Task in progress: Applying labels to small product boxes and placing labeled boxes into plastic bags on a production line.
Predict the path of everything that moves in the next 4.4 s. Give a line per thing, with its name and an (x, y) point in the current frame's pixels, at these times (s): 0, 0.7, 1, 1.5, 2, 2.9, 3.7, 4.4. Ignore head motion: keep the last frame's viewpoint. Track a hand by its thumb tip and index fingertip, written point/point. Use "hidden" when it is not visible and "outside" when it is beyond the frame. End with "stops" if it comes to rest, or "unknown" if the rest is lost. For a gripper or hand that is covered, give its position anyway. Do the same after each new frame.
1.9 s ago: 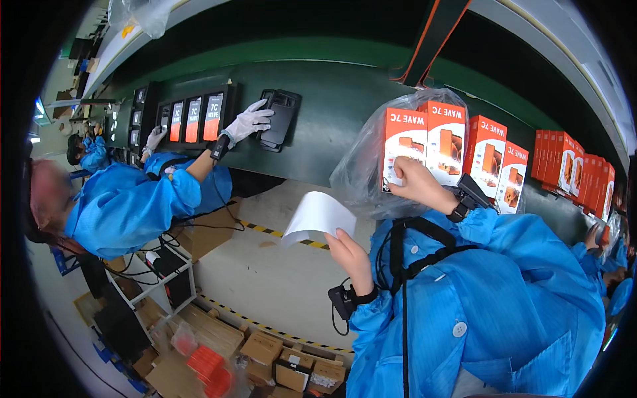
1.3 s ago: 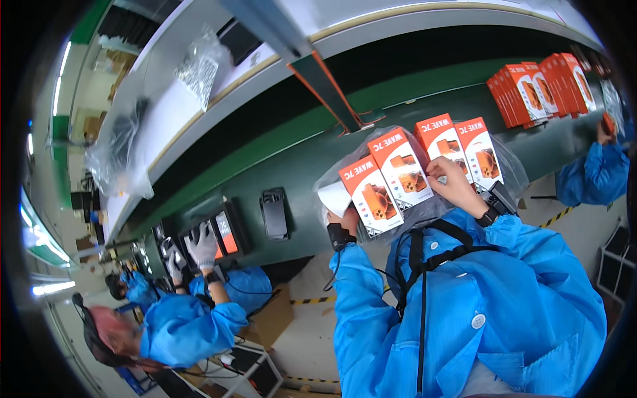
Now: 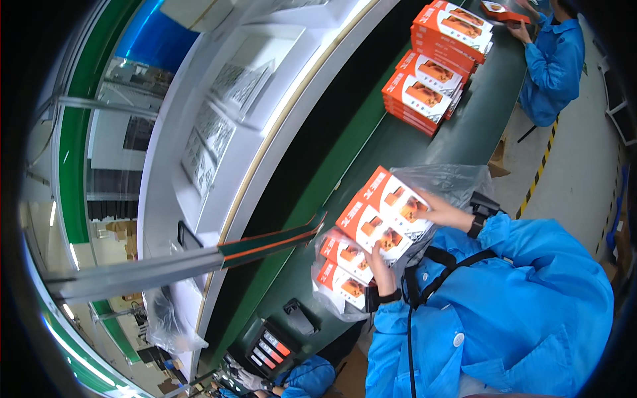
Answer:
bunch of orange WAVE 7C boxes: (384, 216) (429, 81) (425, 76) (423, 71) stops
sheet of triangular labels: hidden hidden hidden hidden hidden (197, 299) (281, 372) (374, 285)
clear bag of label sheets: (184, 285) (184, 285) (184, 285) (184, 285) (179, 272) (192, 290) (189, 279) (196, 285)
left hand: (377, 244)/(367, 236) (418, 103)/(402, 105) (420, 106)/(415, 104) (241, 286)/(235, 283) (199, 282)/(197, 282) (223, 311)/(220, 312) outside (404, 342)/(405, 336)
right hand: (416, 215)/(408, 188) (459, 83)/(448, 68) (468, 118)/(460, 114) (446, 152)/(441, 155) (454, 187)/(449, 189) (314, 320)/(302, 307) (204, 288)/(224, 293) (361, 255)/(351, 249)

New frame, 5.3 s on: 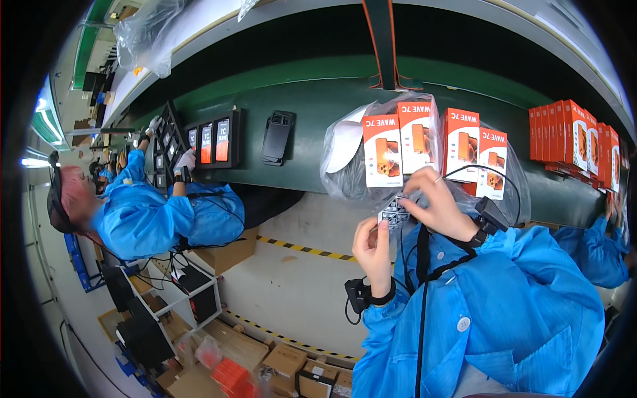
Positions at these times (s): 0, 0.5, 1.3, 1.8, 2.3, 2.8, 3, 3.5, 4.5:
sheet of triangular labels: (393, 213) (384, 225) (346, 214) (347, 214) (366, 210) (378, 208) (391, 200) (383, 198) (401, 194)
left hand: (381, 223)/(381, 218) (378, 220)/(377, 215) (346, 220)/(342, 224) (346, 221)/(343, 224) (366, 215)/(353, 210) (385, 203)/(378, 200) (384, 196)/(380, 194) (375, 199)/(371, 197) (402, 204)/(390, 196)
right hand: (404, 203)/(408, 187) (385, 218)/(384, 211) (378, 182)/(381, 181) (377, 181)/(381, 177) (376, 203)/(381, 194) (397, 202)/(397, 194) (401, 197)/(404, 192) (412, 170)/(414, 170) (419, 201)/(422, 191)

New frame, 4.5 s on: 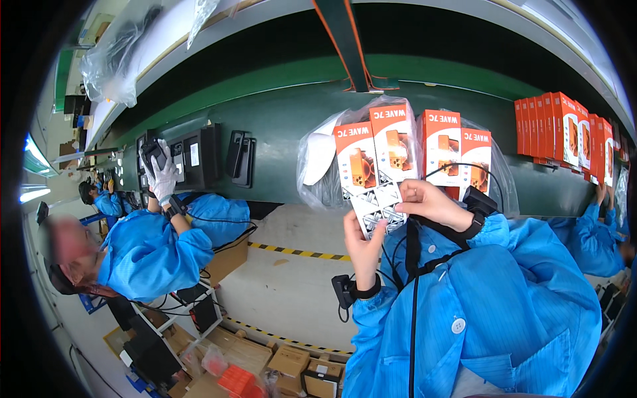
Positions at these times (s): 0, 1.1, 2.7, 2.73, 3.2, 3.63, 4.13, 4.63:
sheet of triangular labels: (378, 207) (427, 218) (403, 204) (403, 204) (421, 203) (441, 204) (458, 229) (416, 210)
left hand: (379, 218)/(366, 210) (434, 230)/(421, 218) (404, 211)/(397, 204) (404, 212)/(397, 204) (417, 214)/(411, 213) (435, 223)/(433, 217) (451, 224)/(449, 218) (422, 221)/(417, 219)
right hand: (397, 213)/(401, 203) (448, 230)/(448, 222) (432, 180)/(434, 179) (432, 181)/(434, 179) (437, 198)/(445, 188) (453, 218)/(454, 207) (463, 223)/(464, 215) (469, 195)/(470, 192)

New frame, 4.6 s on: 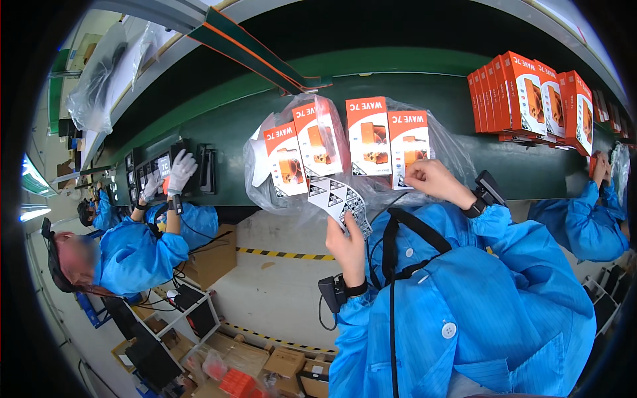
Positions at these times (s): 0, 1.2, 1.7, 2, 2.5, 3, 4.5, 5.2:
bunch of orange WAVE 7C boxes: (388, 142) (388, 142) (396, 148) (387, 157) (294, 162) (307, 143) (564, 93) (558, 93)
sheet of triangular labels: (340, 203) (361, 188) (380, 173) (370, 184) (284, 203) (289, 188) (526, 117) (382, 174)
left hand: (348, 213)/(343, 212) (359, 209)/(356, 201) (371, 168)/(360, 155) (366, 193)/(347, 174) (272, 197)/(263, 183) (279, 177)/(280, 167) (526, 90)/(519, 78) (394, 205)/(380, 190)
right hand: (407, 182)/(409, 180) (413, 180)/(419, 164) (422, 167)/(426, 153) (425, 174)/(427, 153) (323, 172)/(325, 151) (323, 158)/(332, 145) (573, 123)/(577, 106) (415, 196)/(422, 185)

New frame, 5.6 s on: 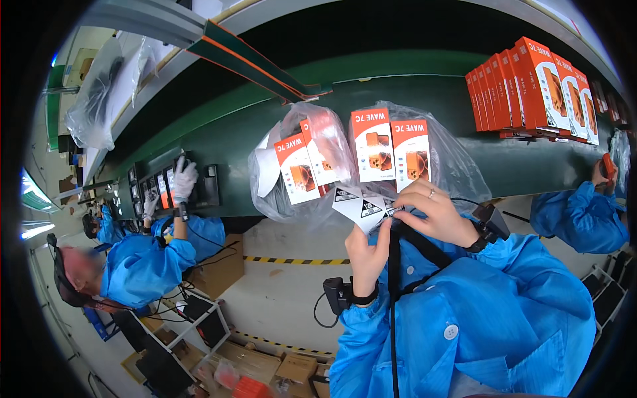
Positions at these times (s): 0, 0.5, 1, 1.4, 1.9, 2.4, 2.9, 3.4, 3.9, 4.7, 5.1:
sheet of triangular labels: (365, 208) (359, 195) (361, 195) (363, 194) (370, 199) (379, 202) (375, 211) (337, 198) (335, 201) (332, 207) (330, 225)
small triangular label: hidden hidden hidden hidden hidden hidden (371, 198) (361, 184) (363, 177) (355, 174) hidden
left hand: (385, 220)/(378, 213) (365, 206)/(361, 208) (367, 211)/(366, 214) (368, 211)/(366, 213) (373, 209)/(366, 212) (377, 212)/(376, 205) (373, 207)/(373, 203) (351, 211)/(348, 211) unknown
right hand: (400, 216)/(400, 205) (400, 198)/(402, 194) (406, 186)/(407, 186) unknown

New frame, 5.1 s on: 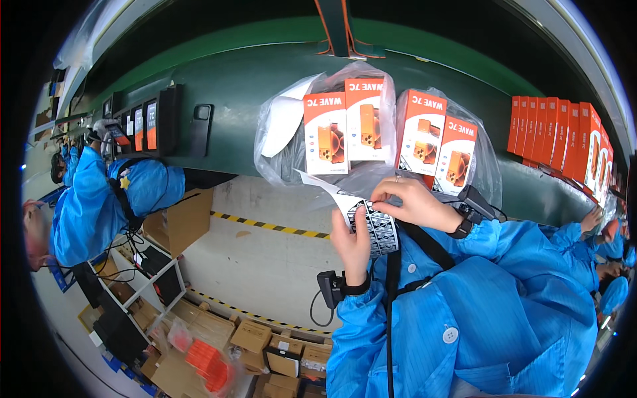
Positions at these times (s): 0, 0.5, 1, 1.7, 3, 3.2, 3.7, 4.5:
sheet of triangular labels: (362, 213) (313, 190) (312, 191) (318, 191) (286, 194) (288, 194) (310, 183) (303, 175)
small triangular label: hidden hidden hidden hidden (319, 178) (323, 169) (332, 157) (326, 169)
left hand: (360, 209)/(354, 207) (322, 199)/(317, 200) (318, 198)/(314, 199) (321, 200)/(317, 203) (298, 203)/(292, 200) (296, 205)/(291, 199) (306, 191)/(312, 175) (309, 187)/(317, 172)
right hand: (377, 209)/(377, 200) (354, 179)/(355, 175) (361, 155)/(365, 155) (357, 167)/(365, 156) (325, 183)/(328, 178) (328, 170)/(332, 168) (335, 156)/(338, 156) (330, 167)/(334, 165)

